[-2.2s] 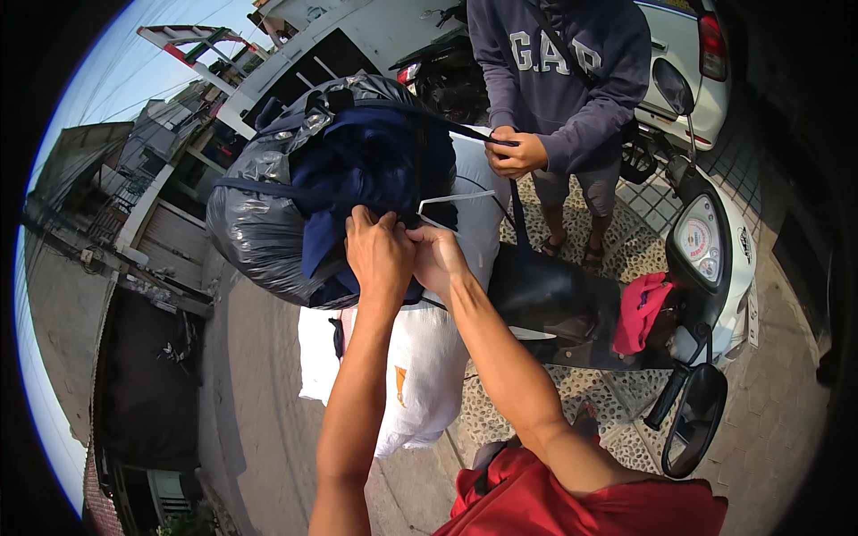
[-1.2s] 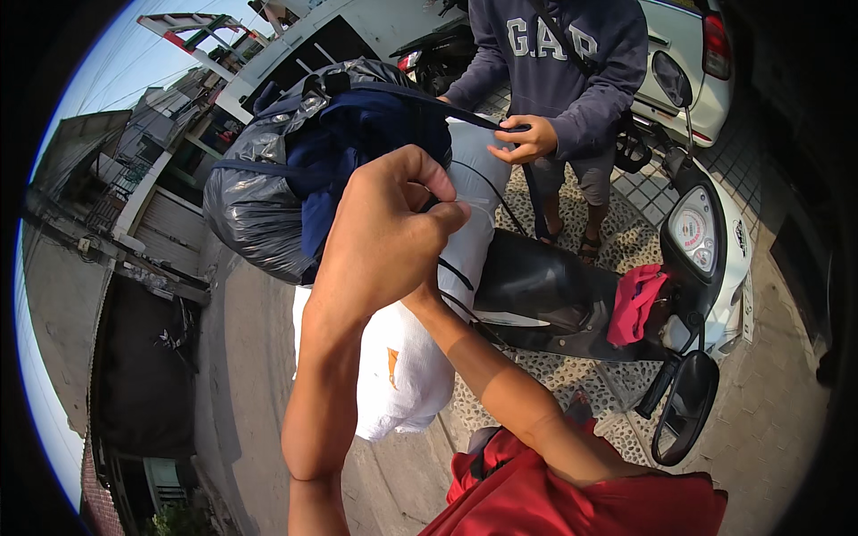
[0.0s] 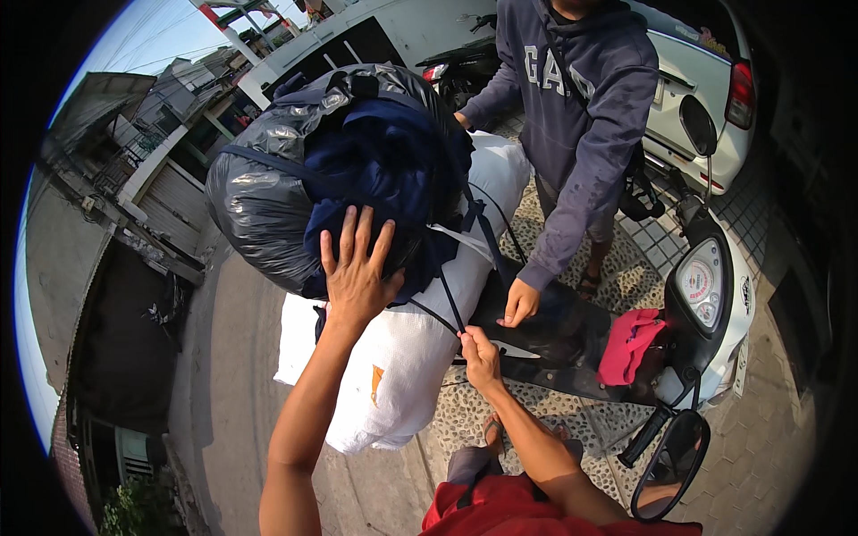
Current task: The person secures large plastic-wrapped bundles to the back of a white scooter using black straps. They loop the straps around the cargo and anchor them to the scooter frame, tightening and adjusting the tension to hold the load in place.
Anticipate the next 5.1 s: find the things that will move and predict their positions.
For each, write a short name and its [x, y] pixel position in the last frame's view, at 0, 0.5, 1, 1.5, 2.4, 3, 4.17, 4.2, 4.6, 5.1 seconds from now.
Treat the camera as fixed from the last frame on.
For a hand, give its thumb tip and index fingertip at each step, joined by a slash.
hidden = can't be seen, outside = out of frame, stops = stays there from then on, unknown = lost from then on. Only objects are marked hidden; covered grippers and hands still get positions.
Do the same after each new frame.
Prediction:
navy fabric strap: [449, 297] [443, 300] [435, 333] [406, 351] [436, 319] [361, 163] stops
knotted navy fabric strap: [476, 208] [476, 208] [476, 208] [476, 208] [476, 208] [483, 132] [430, 138] [431, 140] [485, 168] [501, 143]
left hand: [401, 274]/[395, 221] [410, 269]/[408, 235] [414, 261]/[417, 237] [387, 278]/[380, 252] [430, 262]/[443, 239] [460, 113]/[465, 111] [454, 194]/[462, 183] [456, 201]/[465, 188] [469, 177]/[471, 164] [470, 166]/[466, 153]
right hand: [464, 336]/[458, 335] [458, 335]/[453, 341] [469, 359]/[460, 364] [466, 371]/[453, 370] [446, 352]/[448, 352] [490, 143]/[503, 102] [458, 226]/[457, 221] [448, 228]/[448, 222] [489, 205]/[493, 188] [534, 175]/[524, 149]

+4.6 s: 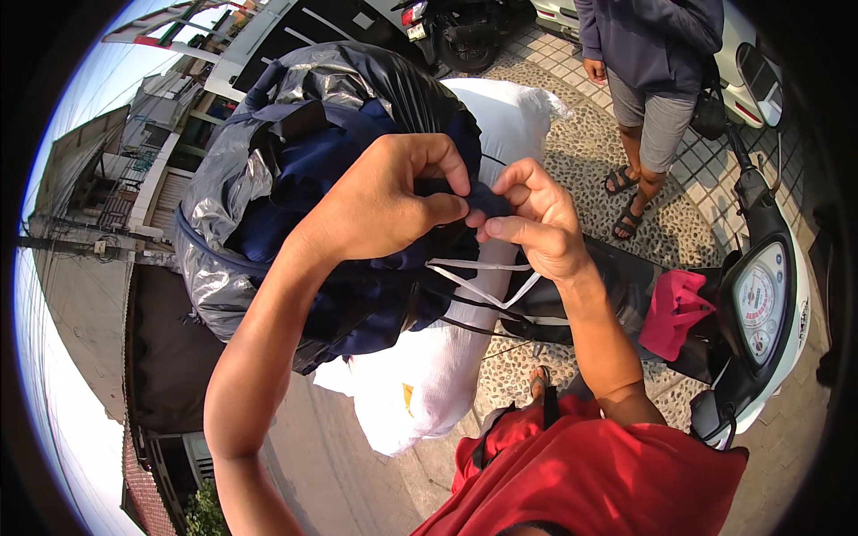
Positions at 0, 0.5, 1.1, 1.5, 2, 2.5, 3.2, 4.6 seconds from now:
knotted navy fabric strap: [480, 201] [501, 151] [451, 205] [443, 198] [451, 188] [461, 190] [454, 196] [478, 210]
left hand: [460, 213]/[460, 187] [460, 190]/[451, 167] [413, 196]/[413, 190] [412, 201]/[410, 189] [444, 214]/[437, 196] [448, 224]/[439, 207] [432, 213]/[427, 183] [398, 206]/[396, 178]
right hand: [497, 227]/[500, 200] [558, 183]/[539, 137] [440, 213]/[445, 185] [480, 216]/[450, 173] [455, 198]/[446, 166] [462, 207]/[443, 165] [457, 203]/[441, 160] [496, 208]/[498, 196]

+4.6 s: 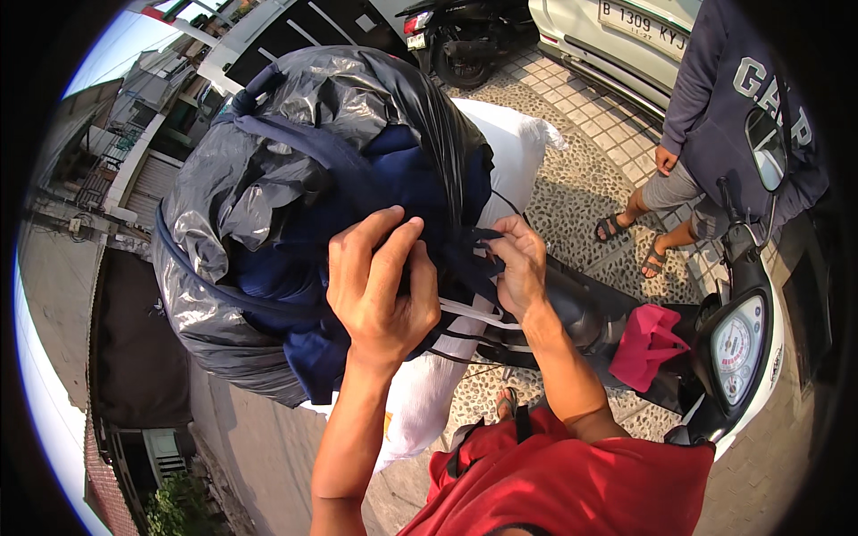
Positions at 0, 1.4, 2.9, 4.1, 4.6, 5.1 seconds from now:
knotted navy fabric strap: [472, 241] [582, 212] [462, 216] [438, 270] [440, 242] [480, 231]
left hand: [410, 246]/[417, 220] [549, 274]/[554, 236] [452, 272]/[458, 258] [457, 287]/[458, 270] [487, 284]/[477, 244] [531, 302]/[538, 258]
right hand: [495, 245]/[498, 233] [631, 178]/[587, 167] [455, 277]/[458, 261] [460, 269]/[479, 252] [466, 290]/[480, 264] [582, 314]/[585, 300]

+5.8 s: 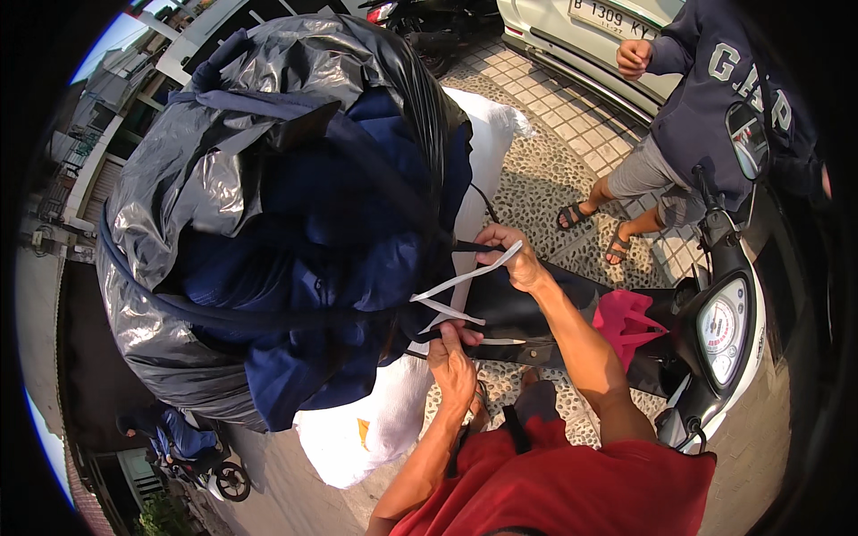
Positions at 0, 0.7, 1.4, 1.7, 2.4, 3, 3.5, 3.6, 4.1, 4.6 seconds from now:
navy fabric strap: [416, 328] [418, 347] [404, 400] [379, 407] [414, 301] [431, 427] [436, 363] [451, 360] [427, 321] [474, 373]
knotted navy fabric strap: [466, 247] [475, 221] [479, 246] hidden hidden [529, 225] stops
left hand: [448, 332]/[462, 329] [472, 334]/[464, 338] [493, 373]/[493, 368] [330, 494]/[314, 444] [157, 146]/[161, 138] [184, 339]/[186, 218] [315, 335]/[322, 313] [334, 305]/[345, 295] [395, 291]/[397, 270] [419, 329]/[422, 308]
right hand: [484, 258]/[476, 249] [487, 260]/[484, 258] [474, 323]/[464, 314] [488, 334]/[485, 329] [479, 305]/[477, 312] [537, 354]/[512, 364] [434, 387]/[432, 376] [439, 390]/[447, 379] [416, 312]/[426, 299] [491, 394]/[491, 369]

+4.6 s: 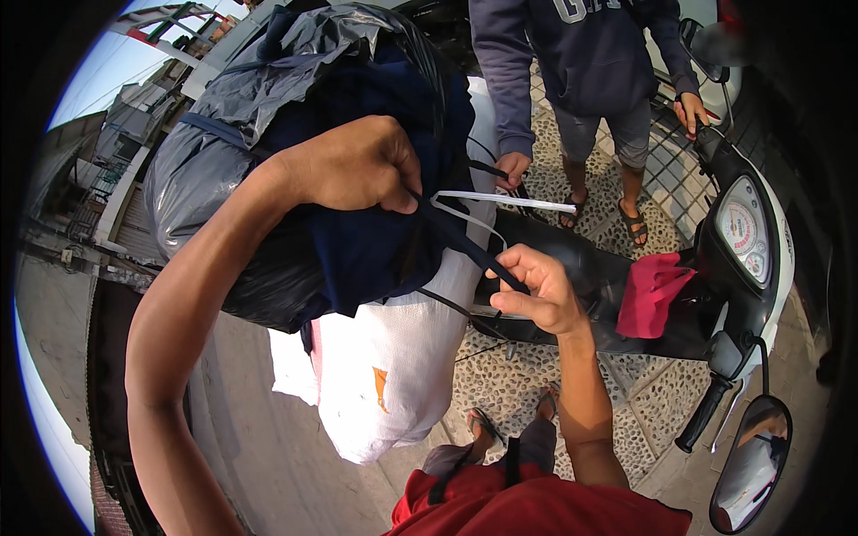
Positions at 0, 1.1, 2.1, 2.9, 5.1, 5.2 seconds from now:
navy fabric strap: [463, 244] [390, 188] [459, 243] [416, 242] [435, 260] [440, 255]
left hand: [407, 205]/[411, 194] [583, 390]/[588, 384] [291, 177]/[254, 126] [470, 285]/[467, 277] [490, 265]/[487, 269] [498, 271]/[494, 270]
right hand: [496, 299]/[495, 277] [384, 210]/[377, 213] [487, 260]/[485, 262] [513, 262]/[507, 242] [516, 200]/[516, 196] [478, 224]/[480, 217]

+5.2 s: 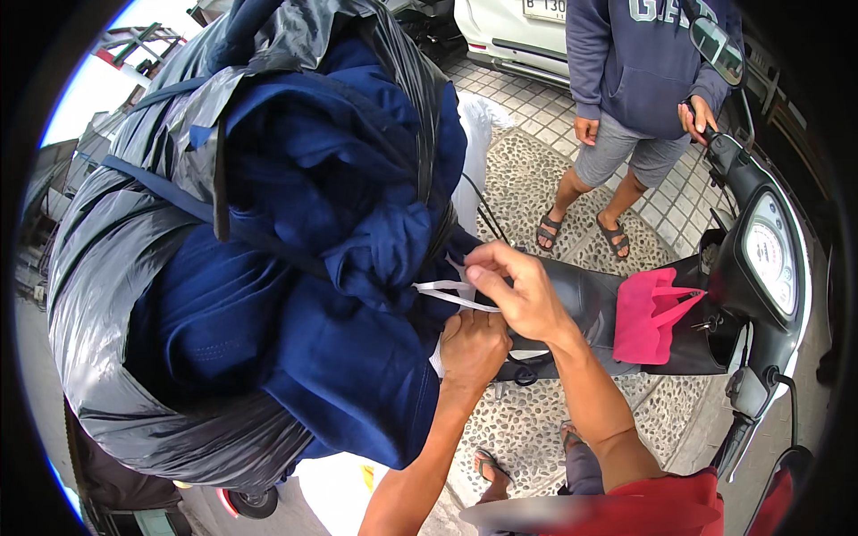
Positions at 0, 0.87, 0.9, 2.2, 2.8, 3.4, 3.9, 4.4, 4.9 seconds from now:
navy fabric strap: [422, 311] [485, 348] [487, 357] [469, 305] [463, 303] [465, 306] [473, 327] [480, 380] [507, 378]
left hand: [495, 325]/[491, 324] [528, 343]/[524, 353] [528, 353]/[524, 367] [469, 345]/[480, 347] [464, 345]/[477, 348] [465, 344]/[477, 349] [493, 368]/[481, 360] [502, 394]/[498, 381] [517, 397]/[501, 393]
right hand: [473, 274]/[474, 263] [460, 308]/[444, 328] [464, 307]/[449, 335] [484, 333]/[470, 331] [476, 344]/[472, 340] [475, 336]/[469, 334] [485, 343]/[480, 341] [496, 345]/[481, 351] [528, 354]/[542, 355]

